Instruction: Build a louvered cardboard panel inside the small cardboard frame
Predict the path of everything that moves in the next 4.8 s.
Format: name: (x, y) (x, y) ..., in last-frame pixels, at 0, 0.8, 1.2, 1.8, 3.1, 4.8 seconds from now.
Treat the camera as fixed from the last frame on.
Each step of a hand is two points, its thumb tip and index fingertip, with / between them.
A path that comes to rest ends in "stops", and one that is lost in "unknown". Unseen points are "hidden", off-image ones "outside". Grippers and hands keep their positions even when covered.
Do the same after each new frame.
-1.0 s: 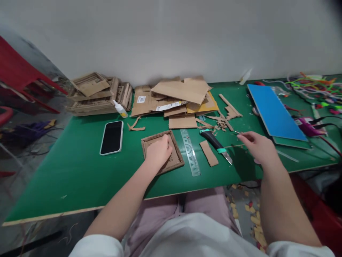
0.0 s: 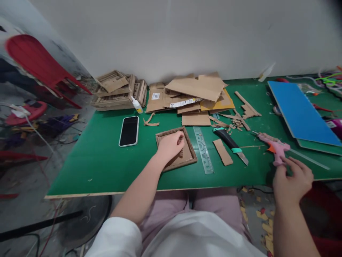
left hand: (182, 140)/(183, 138) (155, 127)/(157, 128) (154, 127)/(157, 128) (156, 128)/(159, 128) (154, 128)/(156, 128) (203, 162)/(208, 158)
right hand: (283, 163)/(283, 154) (183, 151)/(181, 139) (183, 153)/(180, 141) (184, 150)/(180, 140) (185, 151)/(181, 145) unknown

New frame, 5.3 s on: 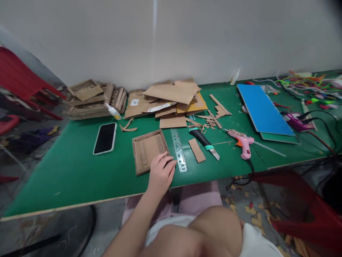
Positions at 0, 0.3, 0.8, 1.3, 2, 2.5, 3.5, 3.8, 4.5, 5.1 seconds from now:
narrow cardboard strip: (194, 123) (194, 123) (194, 123) (194, 123) (182, 126) (158, 139) (150, 139) stops
left hand: (173, 165)/(178, 162) (171, 166)/(176, 163) (170, 165)/(175, 162) (170, 166)/(174, 163) (159, 151)/(158, 143) (139, 145)/(139, 145) (130, 143)/(129, 146) (132, 143)/(130, 146) (136, 144)/(131, 146) (132, 142)/(128, 143)

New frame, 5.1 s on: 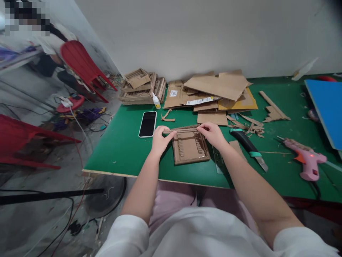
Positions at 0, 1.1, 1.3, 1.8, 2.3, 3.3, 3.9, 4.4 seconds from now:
narrow cardboard strip: (184, 131) (232, 174) (229, 170) (235, 164) (238, 152) (229, 163) (244, 176) (239, 164)
black and teal utility knife: (248, 146) (248, 142) (260, 142) (281, 147) (266, 154) (263, 147) (280, 160) (290, 176)
small rectangular corrugated cardboard piece: (237, 149) (237, 149) (237, 149) (237, 149) (237, 149) (251, 140) (255, 146) (255, 146)
left hand: (175, 132)/(170, 132) (234, 167)/(235, 155) (232, 165)/(234, 162) (229, 159)/(237, 155) (237, 164)/(233, 165) (232, 166)/(227, 164) (238, 171)/(243, 171) (233, 164)/(238, 160)
right hand: (198, 128)/(199, 131) (248, 145)/(245, 134) (257, 141)/(251, 135) (286, 149)/(278, 135) (267, 158)/(258, 155) (262, 148)/(254, 148) (294, 162)/(265, 155) (283, 176)/(281, 172)

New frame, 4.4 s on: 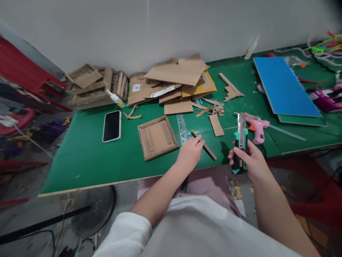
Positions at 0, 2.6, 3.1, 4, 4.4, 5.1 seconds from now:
black and teal utility knife: (240, 145) hidden (222, 153) (221, 152) (219, 154) (216, 124)

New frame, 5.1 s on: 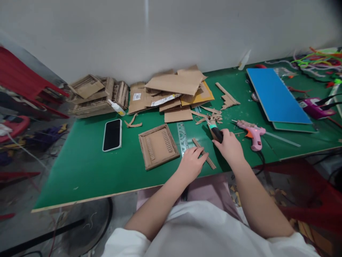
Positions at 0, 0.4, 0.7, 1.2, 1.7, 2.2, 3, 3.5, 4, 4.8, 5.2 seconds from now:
narrow cardboard strip: (204, 154) (203, 142) (199, 134) stops
black and teal utility knife: (215, 132) (233, 134) (231, 141) (205, 147) (188, 150) (185, 149) (184, 145) (184, 144) (184, 141) stops
small rectangular corrugated cardboard piece: (212, 131) (220, 131) (217, 139) (175, 157) (162, 164) (163, 164) (164, 158) (164, 156) (163, 153) stops
left hand: (202, 160)/(208, 154) (203, 149)/(207, 142) (199, 133)/(200, 122) (167, 160)/(159, 159) (156, 168)/(149, 164) (157, 167)/(149, 167) (158, 162)/(152, 164) (157, 161)/(153, 164) (150, 164)/(151, 165) (148, 167)/(152, 168) (148, 167)/(152, 168)
right hand: (215, 140)/(221, 133) (224, 141)/(226, 137) (224, 146)/(223, 143) (197, 153)/(200, 149) (181, 160)/(185, 156) (179, 159)/(183, 155) (179, 154)/(182, 152) (179, 153)/(182, 151) (178, 150)/(182, 147) stops

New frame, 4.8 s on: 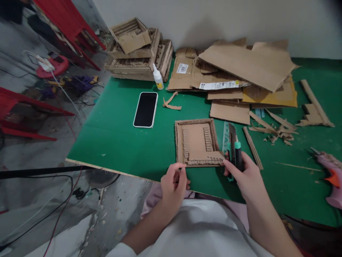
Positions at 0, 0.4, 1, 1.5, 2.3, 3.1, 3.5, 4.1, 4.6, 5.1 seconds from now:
black and teal utility knife: (236, 151) (236, 151) (236, 152) (248, 158) (311, 208) (279, 222) (277, 221) (293, 211) (285, 199) (273, 187)
small rectangular corrugated cardboard piece: (206, 158) (207, 158) (207, 159) (212, 163) (259, 190) (261, 190) (260, 190) (255, 187) (265, 189) (260, 180)
left hand: (183, 168)/(185, 168) (183, 168)/(185, 168) (184, 169)/(184, 167) (185, 170)/(183, 161) (253, 194)/(254, 186) (248, 198)/(256, 191) (249, 200)/(257, 191) (252, 213)/(260, 201) (260, 201)/(267, 192) (241, 194)/(246, 182)
right hand: (224, 160)/(226, 156) (224, 160)/(226, 156) (225, 160)/(226, 156) (233, 167)/(235, 161) (297, 212)/(291, 201) (285, 237)/(274, 206) (283, 237)/(274, 206) (286, 221)/(286, 199) (277, 205)/(280, 189) (269, 195)/(273, 181)

